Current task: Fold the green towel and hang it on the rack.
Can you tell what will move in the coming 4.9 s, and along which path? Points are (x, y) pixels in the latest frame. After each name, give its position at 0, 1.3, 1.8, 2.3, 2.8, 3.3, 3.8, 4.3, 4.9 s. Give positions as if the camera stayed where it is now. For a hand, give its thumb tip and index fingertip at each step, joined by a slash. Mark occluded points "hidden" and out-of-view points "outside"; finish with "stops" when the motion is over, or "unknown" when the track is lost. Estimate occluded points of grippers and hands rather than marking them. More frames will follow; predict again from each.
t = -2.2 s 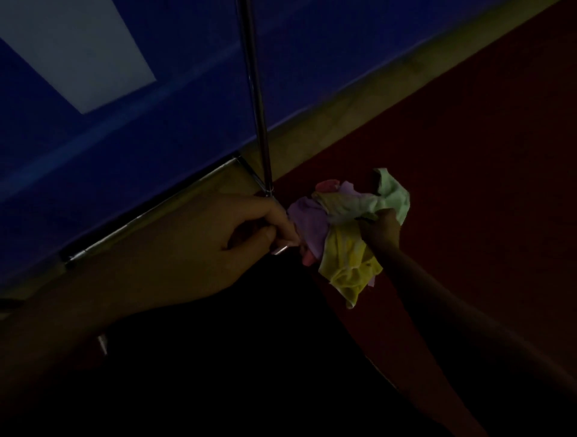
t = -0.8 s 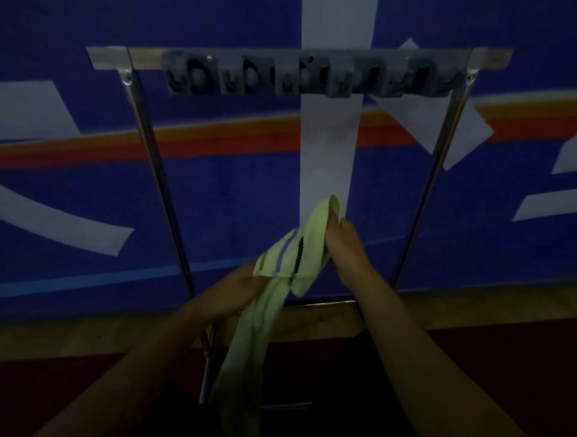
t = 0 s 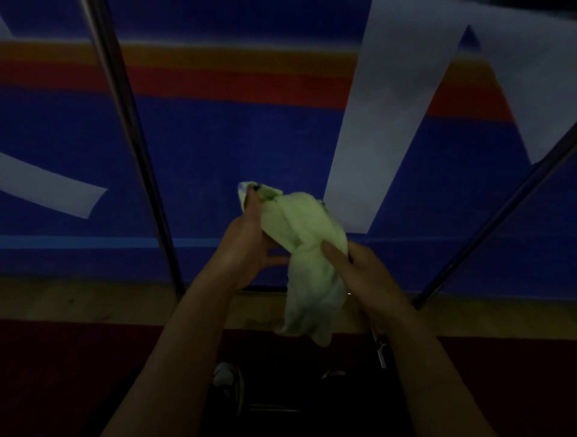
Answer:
light green striped towel: (307, 252) (312, 277) (308, 278) (311, 285) (318, 309) (297, 311) (298, 342) (306, 338) (322, 337)
left hand: (255, 183)/(284, 209) (253, 224)/(266, 226) (242, 215)/(257, 207) (225, 214)/(245, 206) (215, 225)/(241, 224) (228, 252)/(235, 251) (242, 279)/(230, 297) (254, 284)/(229, 283) (311, 279)/(302, 268)
right hand: (322, 240)/(314, 251) (417, 228)/(396, 228) (374, 254)/(415, 225) (388, 245)/(385, 253) (419, 247)/(413, 248) (411, 245)/(398, 240) (400, 243)/(383, 260) (415, 238)/(388, 259) (368, 255)/(358, 254)

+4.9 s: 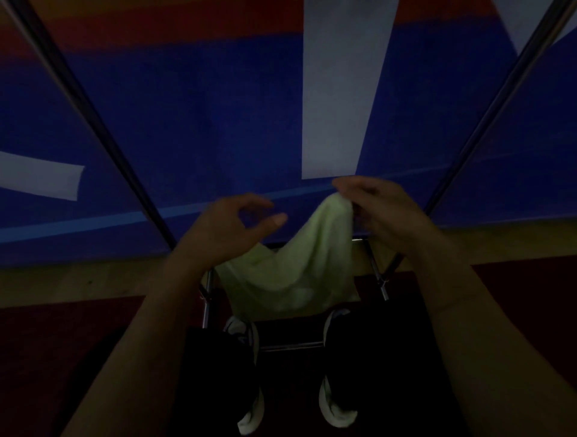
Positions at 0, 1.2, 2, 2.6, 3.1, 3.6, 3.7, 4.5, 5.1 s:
light green striped towel: (302, 270) (270, 248) (283, 273) (282, 260) (285, 273) (288, 262) (292, 259) (331, 255) (308, 269)
left hand: (283, 217)/(276, 210) (221, 162)/(241, 178) (292, 210)/(286, 232) (284, 196)/(287, 213) (297, 208)/(295, 230) (304, 228)/(292, 242) (304, 242)/(292, 246) (233, 284)/(242, 275) (212, 289)/(234, 278)
right hand: (340, 187)/(332, 187) (312, 256)/(324, 255) (302, 215)/(303, 217) (316, 201)/(309, 199) (310, 211)/(305, 208) (318, 191)/(314, 196) (327, 183)/(321, 191) (400, 162)/(396, 168) (355, 185)/(352, 189)

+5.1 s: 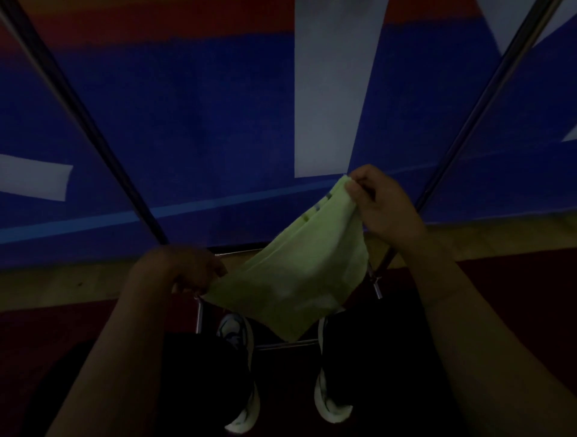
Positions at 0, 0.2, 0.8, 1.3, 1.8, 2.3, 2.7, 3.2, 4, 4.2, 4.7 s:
light green striped towel: (302, 266) (309, 263) (292, 265) (303, 272) (271, 255) (274, 259) (271, 258) (255, 241) (274, 252) (282, 262) (282, 265)
left hand: (206, 287)/(228, 277) (257, 252)/(264, 235) (294, 213)/(300, 216) (299, 209)/(297, 213) (275, 189)/(277, 196) (272, 181)/(273, 188) (244, 166)/(247, 173) (177, 152)/(187, 166) (217, 179)/(221, 188) (253, 193)/(254, 203) (276, 206)/(276, 212)
right hand: (347, 182)/(344, 186) (313, 200)/(314, 202) (301, 209)/(308, 212) (296, 206)/(298, 214) (292, 243)/(296, 220) (273, 251)/(273, 242) (293, 263)/(307, 262) (318, 257)/(319, 244) (296, 210)/(295, 209) (283, 229)/(282, 223) (292, 216)/(284, 216)

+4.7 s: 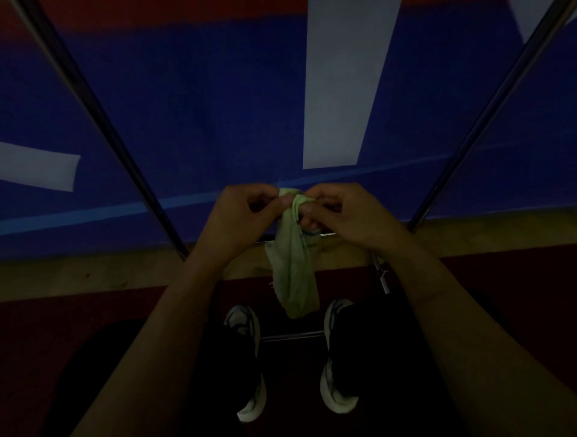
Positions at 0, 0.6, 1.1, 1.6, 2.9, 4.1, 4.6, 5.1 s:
light green striped towel: (294, 257) (296, 261) (288, 249) (267, 243) (277, 222) (304, 212) (305, 213) (277, 227)
left hand: (288, 196)/(288, 203) (308, 211)/(298, 210) (275, 194)/(275, 196) (246, 190)/(245, 192) (224, 165)/(228, 171) (241, 157)/(251, 167) (235, 163)/(246, 169) (247, 164)/(268, 174)
right hand: (304, 207)/(296, 207) (307, 207)/(307, 209) (305, 244)/(311, 243) (306, 262)/(308, 259) (311, 207)/(329, 199) (351, 155)/(346, 163) (346, 155)/(344, 157) (346, 148)/(301, 163)

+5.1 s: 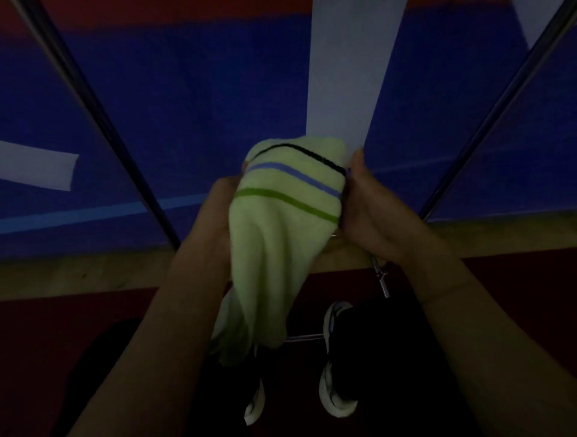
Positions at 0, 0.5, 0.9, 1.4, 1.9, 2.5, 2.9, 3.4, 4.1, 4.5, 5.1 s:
light green striped towel: (279, 230) (265, 230) (321, 223) (297, 216) (300, 223) (314, 258) (291, 230) (277, 242) (277, 247) (277, 245) (273, 244)
left hand: (250, 166)/(271, 176) (209, 187)/(227, 187) (263, 188)/(265, 191) (248, 179)/(242, 174) (270, 214)/(266, 206) (313, 240)/(304, 214) (288, 210)/(288, 194) (279, 192)/(287, 168) (279, 194)/(267, 205) (280, 209)/(250, 220) (267, 192)/(240, 213)
right hand: (351, 151)/(304, 165) (303, 205)/(286, 190) (332, 173)/(323, 160) (337, 176)/(346, 156) (336, 179)/(330, 166) (296, 203)/(296, 183) (305, 224)/(302, 222) (323, 215)/(317, 199) (301, 251)/(309, 229) (320, 233)/(320, 233) (318, 231)/(315, 227)

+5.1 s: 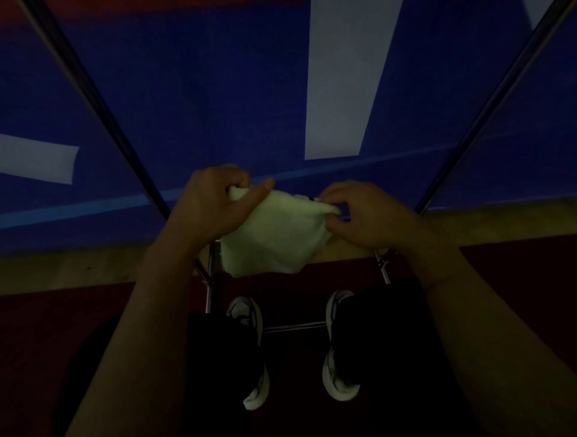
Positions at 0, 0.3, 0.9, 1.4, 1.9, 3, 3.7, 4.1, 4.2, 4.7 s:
light green striped towel: (275, 232) (306, 240) (314, 245) (319, 247) (327, 250) (326, 250) (323, 246) (337, 203) (342, 209) (270, 229)
left hand: (268, 179)/(242, 201) (260, 199)/(250, 218) (319, 216)/(322, 192) (318, 211)/(323, 189) (319, 213)/(318, 209) (323, 217)/(316, 211) (318, 199)/(311, 185) (299, 217)/(301, 193) (305, 227)/(310, 205) (271, 115)/(279, 119)
right hand: (319, 218)/(317, 214) (322, 194)/(324, 208) (320, 192)/(325, 215) (319, 206)/(315, 211) (323, 212)/(318, 213) (319, 205)/(310, 199) (314, 204)/(311, 194) (366, 154)/(362, 149) (369, 153)/(361, 148) (302, 168)/(280, 179)

